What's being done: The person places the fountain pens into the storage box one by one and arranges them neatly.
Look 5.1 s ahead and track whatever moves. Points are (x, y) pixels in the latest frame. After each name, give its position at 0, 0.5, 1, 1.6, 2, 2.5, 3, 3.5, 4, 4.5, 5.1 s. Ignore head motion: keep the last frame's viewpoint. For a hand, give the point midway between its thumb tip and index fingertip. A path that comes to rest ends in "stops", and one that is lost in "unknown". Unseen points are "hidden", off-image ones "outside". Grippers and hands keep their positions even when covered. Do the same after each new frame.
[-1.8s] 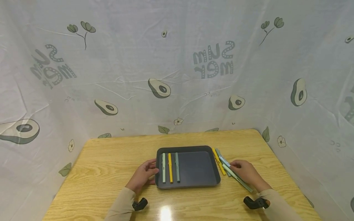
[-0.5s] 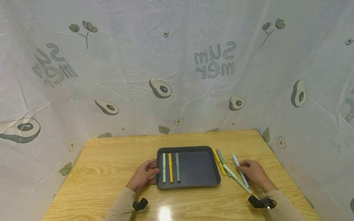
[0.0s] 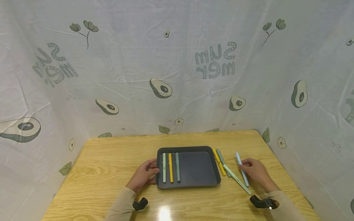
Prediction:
light blue fountain pen: (242, 169) (245, 164) (243, 159) (231, 154) (220, 154) (204, 158) (193, 164) (188, 166) (185, 166) stops
right hand: (244, 165) (246, 159) (244, 154) (233, 149) (222, 148) (207, 153) (196, 160) (190, 161) (187, 162) stops

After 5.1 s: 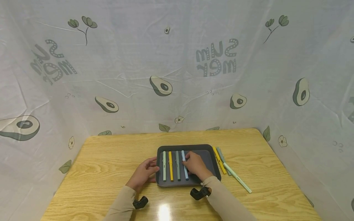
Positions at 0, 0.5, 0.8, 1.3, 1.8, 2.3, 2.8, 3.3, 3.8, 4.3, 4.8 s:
pale green fountain pen: (237, 177) (237, 177) (237, 177) (237, 177) (237, 177) (237, 177) (237, 177) (236, 177) (238, 175) (241, 171) (243, 168)
right hand: (187, 160) (188, 162) (188, 162) (204, 159) (232, 164) (234, 171) (233, 172) (232, 173) (234, 170) (238, 165) (241, 162)

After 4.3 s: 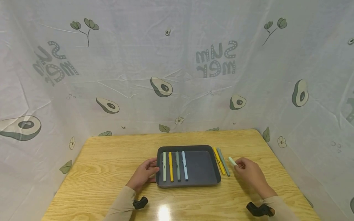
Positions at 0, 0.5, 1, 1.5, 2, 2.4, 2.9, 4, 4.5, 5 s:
pale green fountain pen: (241, 171) (243, 168) (242, 165) (236, 161) (221, 160) (206, 159) (194, 162) (192, 164) stops
right hand: (238, 166) (241, 162) (241, 158) (236, 154) (223, 153) (209, 153) (197, 156) (194, 156) stops

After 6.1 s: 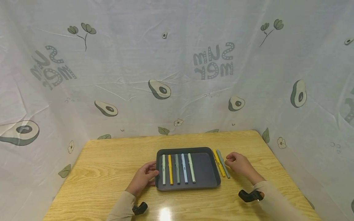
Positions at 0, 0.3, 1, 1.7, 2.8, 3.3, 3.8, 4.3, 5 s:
gray-green fountain pen: (223, 163) (223, 163) (226, 164) (230, 164) (235, 162) (234, 163) (231, 161) (225, 158) (211, 158)
right hand: (229, 160) (227, 160) (227, 160) (231, 162) (236, 162) (235, 162) (233, 158) (228, 152) (214, 154)

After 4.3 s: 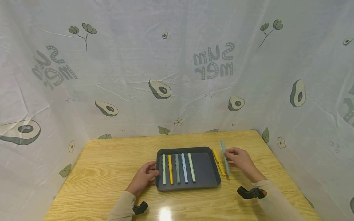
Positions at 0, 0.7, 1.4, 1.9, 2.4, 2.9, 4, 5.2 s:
gray-green fountain pen: (225, 157) (211, 157) (199, 164) (198, 166) stops
yellow fountain pen: (219, 162) (219, 162) (219, 162) (219, 162) (219, 162) (219, 162) (219, 162) (227, 166)
right hand: (227, 152) (213, 154) (203, 160) (202, 162) (202, 159) (204, 158) (222, 161) (230, 166)

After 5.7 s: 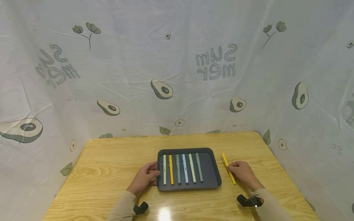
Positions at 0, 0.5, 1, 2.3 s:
yellow fountain pen: (229, 168) (225, 164) (214, 162) (207, 166)
right hand: (231, 168) (228, 162) (217, 161) (213, 167)

